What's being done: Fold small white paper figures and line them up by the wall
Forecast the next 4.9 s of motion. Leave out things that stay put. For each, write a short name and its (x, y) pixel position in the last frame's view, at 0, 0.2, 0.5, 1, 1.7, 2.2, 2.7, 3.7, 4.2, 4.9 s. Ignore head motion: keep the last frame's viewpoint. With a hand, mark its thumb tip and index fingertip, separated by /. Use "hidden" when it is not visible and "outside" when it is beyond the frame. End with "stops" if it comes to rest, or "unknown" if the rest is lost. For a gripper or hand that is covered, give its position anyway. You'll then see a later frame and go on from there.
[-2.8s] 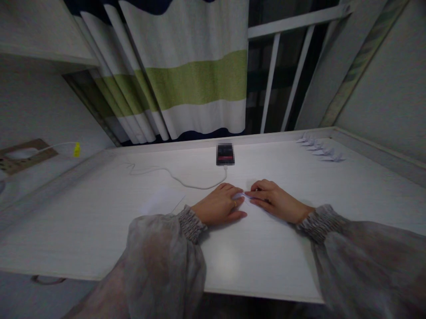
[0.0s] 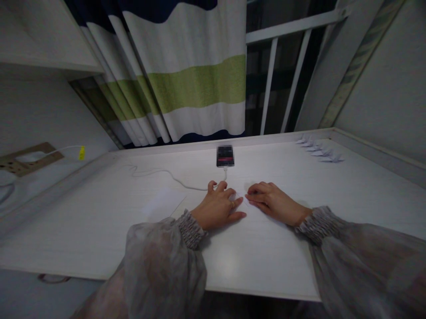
white folded paper figure: (245, 200) (245, 200) (245, 200) (246, 201) (246, 201) (247, 202) (247, 204) (246, 201) (239, 202) (238, 206)
left hand: (246, 217)/(243, 201) (245, 217)/(244, 201) (245, 217)/(244, 202) (245, 218)/(244, 203) (244, 218)/(243, 203) (244, 218)/(243, 203) (246, 218)/(244, 203) (246, 216)/(245, 204) (233, 193)/(233, 188) (242, 202)/(239, 197)
right hand: (249, 202)/(245, 202) (250, 202)/(244, 202) (250, 201)/(244, 201) (250, 203)/(242, 203) (258, 206)/(248, 205) (267, 205)/(253, 202) (251, 214)/(241, 200) (250, 204)/(250, 199) stops

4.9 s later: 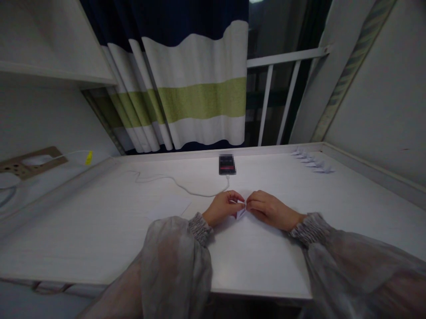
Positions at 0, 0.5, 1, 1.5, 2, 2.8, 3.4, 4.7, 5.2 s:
white folded paper figure: (242, 210) (242, 210) (240, 208) (244, 212) (244, 208) (243, 205) (245, 202) stops
left hand: (246, 206)/(243, 202) (241, 208)/(244, 202) (237, 206)/(245, 201) (243, 208)/(249, 204) (248, 218)/(250, 204) (248, 216)/(248, 200) (245, 210)/(248, 195) (247, 211)/(249, 197) (250, 213)/(249, 199)
right hand: (250, 209)/(246, 214) (250, 214)/(248, 215) (249, 214)/(246, 212) (249, 216)/(249, 216) (250, 215)/(250, 218) (252, 207)/(249, 208) (249, 206)/(247, 202) stops

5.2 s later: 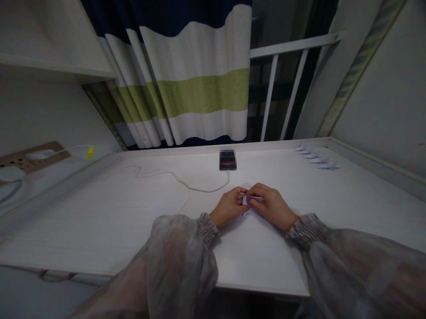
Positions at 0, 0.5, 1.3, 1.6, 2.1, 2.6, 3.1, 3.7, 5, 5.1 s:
left hand: (251, 210)/(250, 196) (252, 212)/(251, 198) (251, 193)/(250, 196) (253, 198)/(253, 196) (252, 199)/(250, 200) (253, 200)/(253, 200) (254, 201)/(255, 203) (251, 201)/(252, 203) stops
right hand: (251, 199)/(246, 199) (250, 199)/(248, 200) (253, 196)/(248, 196) (252, 198)/(248, 195) (253, 193)/(250, 196) (255, 190)/(249, 194) (258, 188)/(251, 193) (252, 191)/(252, 195) stops

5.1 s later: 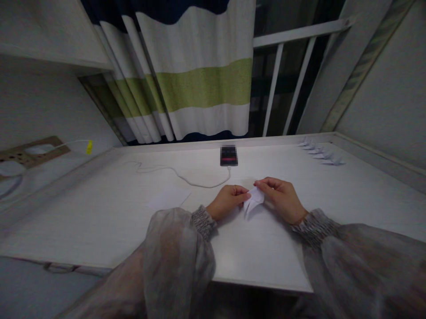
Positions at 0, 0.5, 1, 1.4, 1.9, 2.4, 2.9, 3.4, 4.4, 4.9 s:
white folded paper figure: (253, 199) (252, 200) (253, 200) (253, 201) (252, 201) (248, 187) (247, 188) (247, 189) (247, 188) (248, 193)
left hand: (253, 196)/(253, 198) (252, 195)/(250, 198) (254, 198)/(252, 198) (255, 200)/(255, 195) (254, 198)/(251, 191) (247, 186)/(242, 181) (250, 188)/(245, 184) (250, 186)/(247, 186) (249, 185)/(249, 183) (252, 192)/(250, 189)
right hand: (256, 183)/(255, 189) (252, 185)/(253, 188) (251, 187)/(258, 195) (251, 186)/(261, 195) (251, 187)/(258, 195) (261, 176)/(255, 181) (254, 187)/(249, 187) stops

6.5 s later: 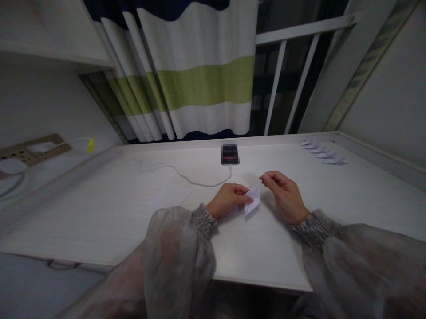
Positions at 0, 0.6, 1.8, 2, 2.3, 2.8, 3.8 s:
left hand: (254, 203)/(254, 198) (255, 204)/(254, 199) (258, 201)/(253, 199) (258, 202)/(251, 194) (257, 204)/(249, 195) (257, 202)/(248, 192) (257, 201)/(246, 189)
right hand: (263, 177)/(261, 181) (256, 186)/(256, 187) (253, 185)/(258, 195) (254, 181)/(263, 195) (255, 181)/(259, 193) (259, 179)/(262, 189) (250, 192)/(250, 196)

